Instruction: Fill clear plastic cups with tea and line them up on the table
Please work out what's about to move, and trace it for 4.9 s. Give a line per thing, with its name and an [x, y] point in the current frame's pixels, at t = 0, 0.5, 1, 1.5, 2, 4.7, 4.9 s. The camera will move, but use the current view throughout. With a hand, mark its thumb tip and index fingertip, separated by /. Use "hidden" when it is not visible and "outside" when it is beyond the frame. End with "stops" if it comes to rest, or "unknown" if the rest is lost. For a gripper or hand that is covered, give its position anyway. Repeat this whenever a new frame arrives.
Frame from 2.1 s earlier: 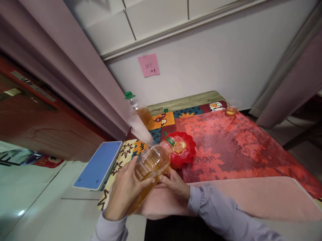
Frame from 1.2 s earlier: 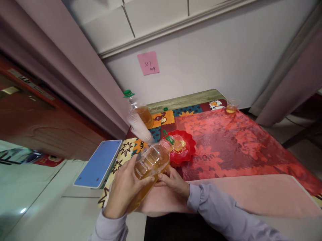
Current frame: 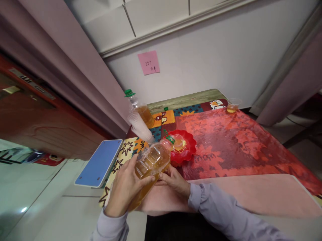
open plastic tea bottle with green handle: [150, 167] [145, 169] [136, 174] [134, 175] [135, 173] hidden [137, 173]
clear plastic cup: [179, 142] [179, 142] [179, 142] [178, 143] [179, 142] [220, 109] [220, 109]
left hand: [151, 174]/[139, 154] [146, 177]/[132, 157] [137, 184]/[122, 165] [135, 185]/[118, 167] [135, 185]/[119, 166] unknown
right hand: [159, 176]/[155, 165] [159, 178]/[155, 164] [155, 190]/[152, 175] [176, 148]/[181, 135] [174, 148]/[177, 136] [211, 101]/[215, 95] [179, 113]/[178, 110]

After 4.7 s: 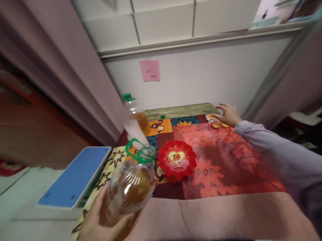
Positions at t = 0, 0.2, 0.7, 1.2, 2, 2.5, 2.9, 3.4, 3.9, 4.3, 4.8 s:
open plastic tea bottle with green handle: hidden [131, 192] [129, 198] [130, 197] [131, 192] [135, 191] [138, 188] [142, 187] [141, 190] [143, 188] [144, 188]
clear plastic cup: hidden hidden [129, 131] [133, 131] [177, 154] stops
right hand: [211, 115]/[214, 109] [183, 124]/[181, 120] [140, 142]/[137, 144] [143, 139]/[142, 141] [181, 158]/[181, 158] [176, 165]/[175, 159] [148, 210]/[147, 183] [153, 198]/[148, 184] [151, 201]/[146, 186] [153, 200]/[146, 187] [153, 198]/[146, 187]

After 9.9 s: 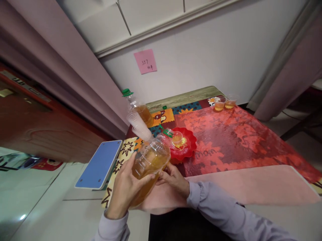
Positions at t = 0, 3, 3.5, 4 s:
open plastic tea bottle with green handle: [149, 165] hidden hidden [130, 168]
clear plastic cup: [178, 140] [208, 104] [207, 107] [207, 107]
right hand: [158, 175]/[155, 164] [205, 105]/[209, 101] [206, 98]/[211, 94] [219, 112]/[220, 108]

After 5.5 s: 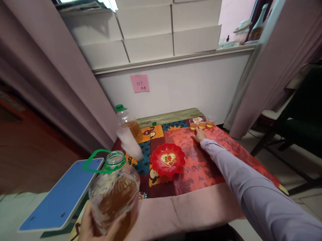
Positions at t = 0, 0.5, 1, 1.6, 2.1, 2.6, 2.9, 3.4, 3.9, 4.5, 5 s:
open plastic tea bottle with green handle: [115, 194] [121, 195] [120, 201] [115, 204] [116, 206] [116, 202] [117, 196] [117, 195] [126, 186] [131, 185] [137, 192]
clear plastic cup: hidden [125, 137] [125, 137] [125, 138] [125, 138] [154, 140] [169, 157] stops
left hand: [121, 208]/[97, 197] [123, 211]/[97, 199] [120, 217]/[95, 204] [118, 221]/[93, 208] [119, 223]/[92, 210] [120, 218]/[93, 206] [123, 213]/[96, 201] [124, 210]/[97, 199] [130, 204]/[104, 191] [135, 200]/[113, 183] [140, 198]/[123, 176]
right hand: [192, 135]/[196, 128] [168, 131]/[168, 133] [133, 151]/[134, 150] [127, 152]/[130, 150] [130, 149]/[130, 150] [158, 144]/[160, 144] [173, 158]/[173, 159] [168, 158]/[171, 143] [167, 159]/[173, 141] [147, 193]/[143, 173] [148, 198]/[145, 180]

